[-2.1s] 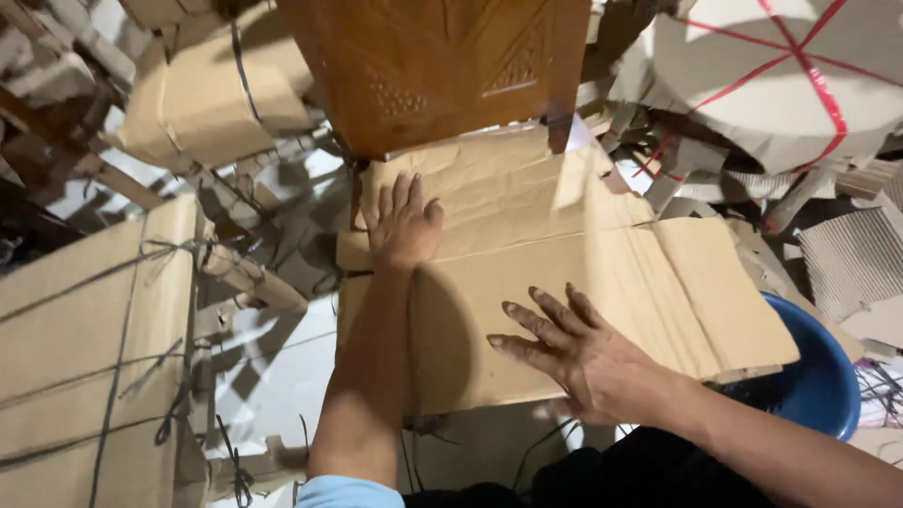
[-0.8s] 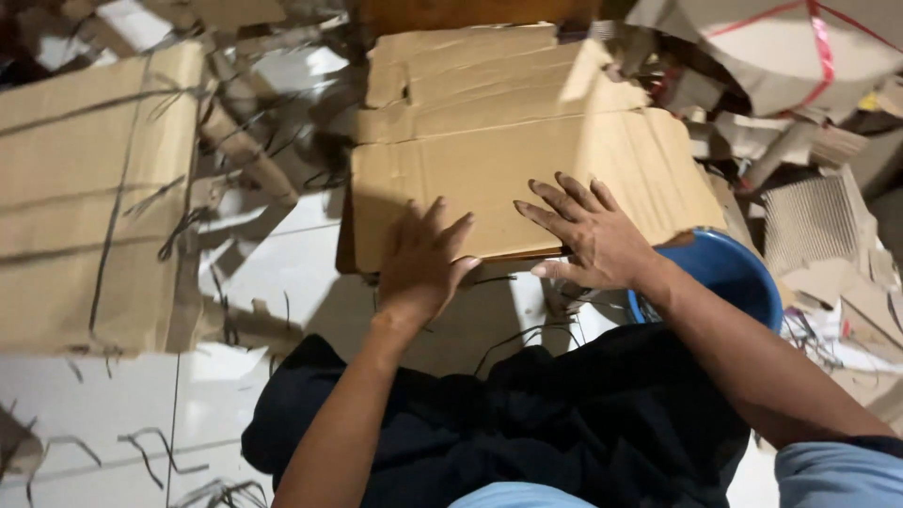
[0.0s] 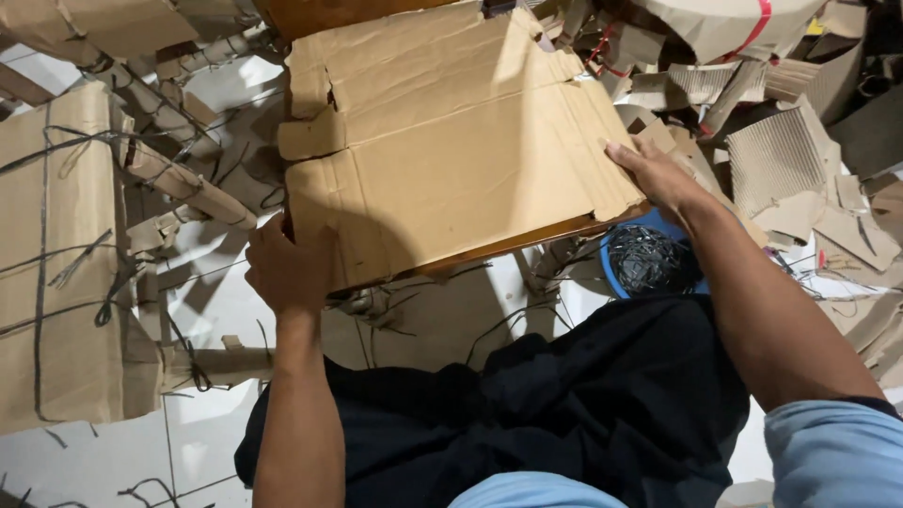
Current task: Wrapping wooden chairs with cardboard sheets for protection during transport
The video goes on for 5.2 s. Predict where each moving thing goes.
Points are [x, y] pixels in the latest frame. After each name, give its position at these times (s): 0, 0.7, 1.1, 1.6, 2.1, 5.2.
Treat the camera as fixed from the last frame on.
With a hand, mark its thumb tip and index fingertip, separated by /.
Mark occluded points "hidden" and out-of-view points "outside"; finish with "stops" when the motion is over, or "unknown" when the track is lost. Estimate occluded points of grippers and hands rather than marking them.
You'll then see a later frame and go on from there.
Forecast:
left hand: [331, 229]/[280, 219] [275, 243]/[262, 240] [306, 243]/[285, 246] [294, 248]/[292, 259] [447, 290]/[420, 220] unknown
right hand: [607, 146]/[621, 140] [592, 168]/[616, 129] [599, 176]/[612, 130] [607, 185]/[626, 142] [558, 247]/[548, 170] [832, 455]/[826, 443]

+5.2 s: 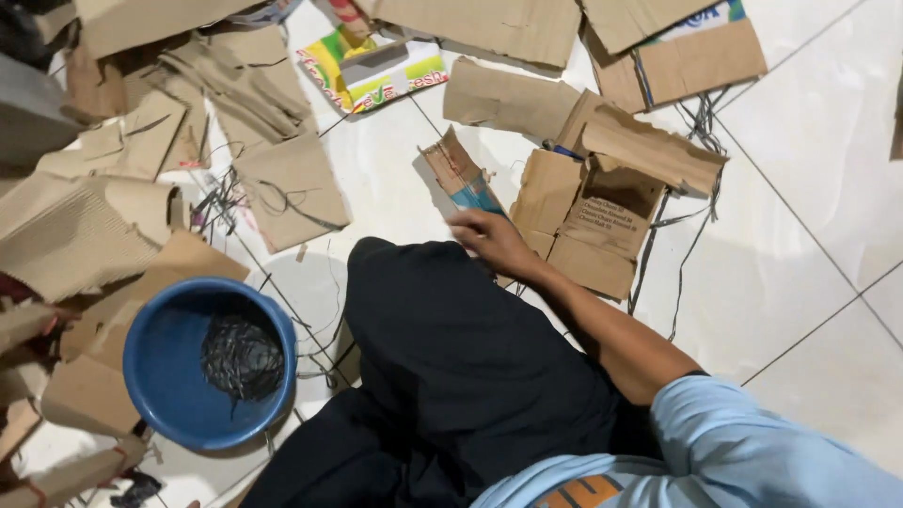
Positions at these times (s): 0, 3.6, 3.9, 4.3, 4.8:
large flattened carton with red print: [487, 25] outside [449, 141] outside outside
right hand: [457, 233]/[448, 224] [530, 88]/[541, 80] [386, 219]/[373, 209] outside outside

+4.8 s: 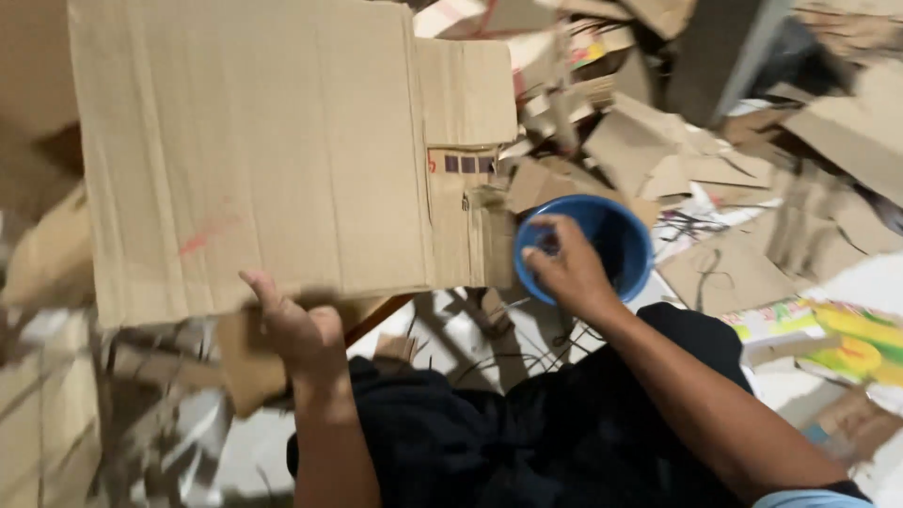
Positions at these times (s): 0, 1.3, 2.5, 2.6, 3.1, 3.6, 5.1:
large flattened carton with red print: [289, 162] [323, 278] outside outside outside outside outside
left hand: [236, 252]/[259, 267] [349, 363]/[320, 344] outside outside outside outside outside
right hand: [527, 257]/[532, 225] [444, 243]/[440, 209] [348, 49]/[338, 33] [354, 50]/[357, 40] [260, 118]/[321, 115] outside outside

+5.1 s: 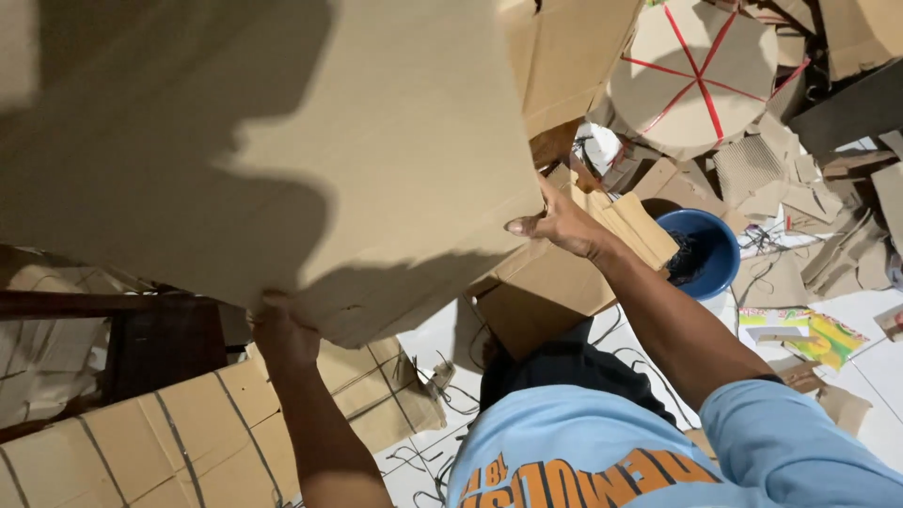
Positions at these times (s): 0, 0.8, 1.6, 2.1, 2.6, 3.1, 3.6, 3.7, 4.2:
large flattened carton with red print: [310, 155] [469, 262] [486, 253] [475, 236] [452, 241] [438, 238] [412, 157] [421, 163] [492, 157]
left hand: [274, 291]/[277, 290] [411, 258]/[395, 267] [426, 253]/[417, 255] [385, 212]/[366, 218] [370, 226]/[366, 232] [384, 255]/[374, 257] [365, 232]/[330, 234] [364, 232]/[343, 220] [415, 206]/[414, 216]
right hand: [509, 232]/[511, 179] [494, 262]/[498, 263] [605, 192]/[620, 194] [591, 171]/[602, 156] [563, 168]/[569, 143] [487, 242]/[491, 179] [539, 185]/[523, 173] [560, 180]/[554, 171] [598, 159]/[604, 144]

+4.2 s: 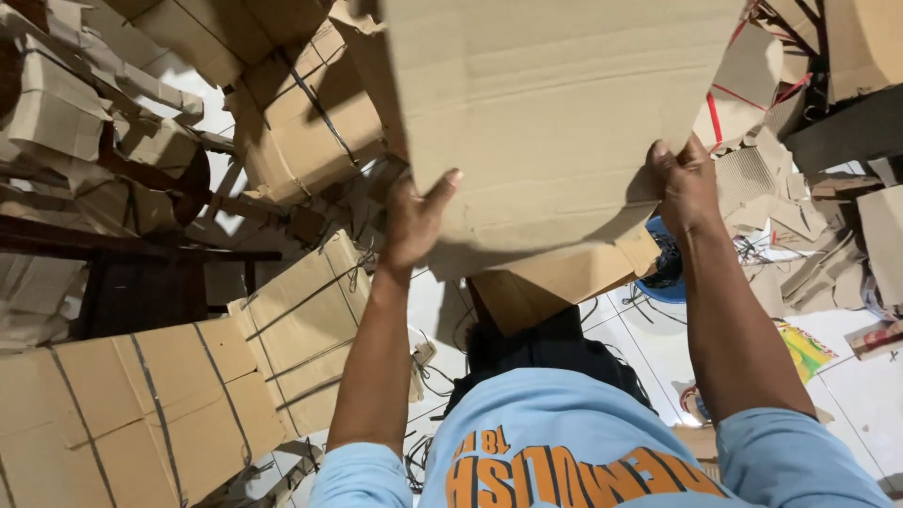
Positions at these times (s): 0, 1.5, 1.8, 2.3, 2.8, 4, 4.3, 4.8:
large flattened carton with red print: [550, 127] [604, 244] [603, 222] [591, 235] [586, 223] [593, 276] [541, 305] [518, 305]
left hand: [469, 165]/[461, 176] [503, 268]/[489, 263] [531, 243]/[519, 223] [463, 272]/[454, 260] [509, 261]/[508, 217] [512, 343]/[501, 304] [426, 317]/[407, 301] [408, 293]/[387, 288]
right hand: [654, 147]/[662, 132] [691, 227]/[700, 186] [665, 261]/[691, 228] [697, 276]/[731, 265] [642, 264]/[666, 245] [716, 200]/[707, 186] [690, 228]/[693, 233] [679, 230]/[660, 240]

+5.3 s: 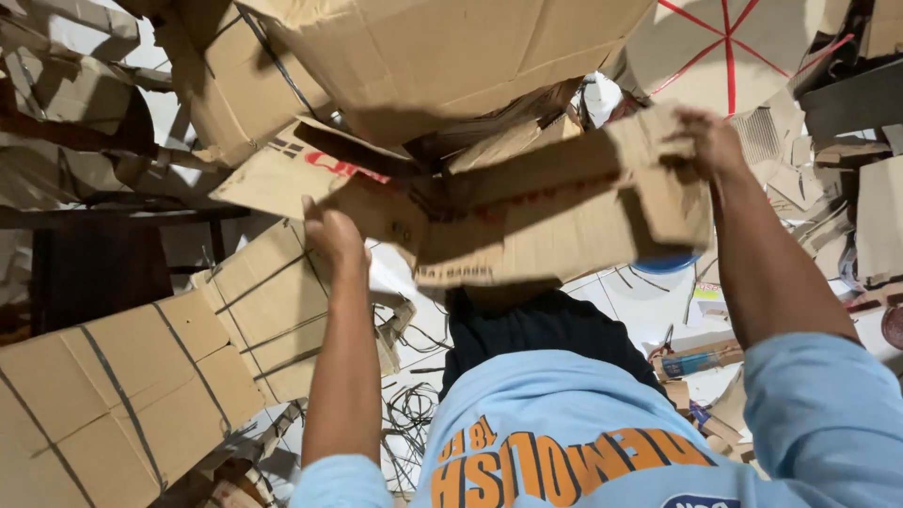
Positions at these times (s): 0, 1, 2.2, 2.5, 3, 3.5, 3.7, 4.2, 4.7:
large flattened carton with red print: [480, 212] [477, 145] [461, 163] [466, 160] [466, 169] [463, 147] [450, 136] [451, 146] [473, 111]
folded brown cardboard cover: [451, 56] [451, 56] [451, 56] [451, 56] [451, 56] [451, 56] [451, 56] [451, 56] [427, 10]
left hand: [326, 209]/[321, 194] [323, 135]/[313, 123] [296, 128]/[307, 120] [408, 158]/[403, 185] [367, 155]/[349, 173] [381, 177]/[374, 173] [358, 153]/[346, 145] [363, 143]/[309, 106] [412, 76]/[298, 55]
right hand: [685, 137]/[680, 113] [664, 61]/[661, 62] [594, 12]/[593, 29] [593, 12]/[595, 20] [599, 21]/[600, 23] [595, 39]/[601, 31] [592, 47]/[611, 39] [566, 55]/[601, 22] [579, 3]/outside

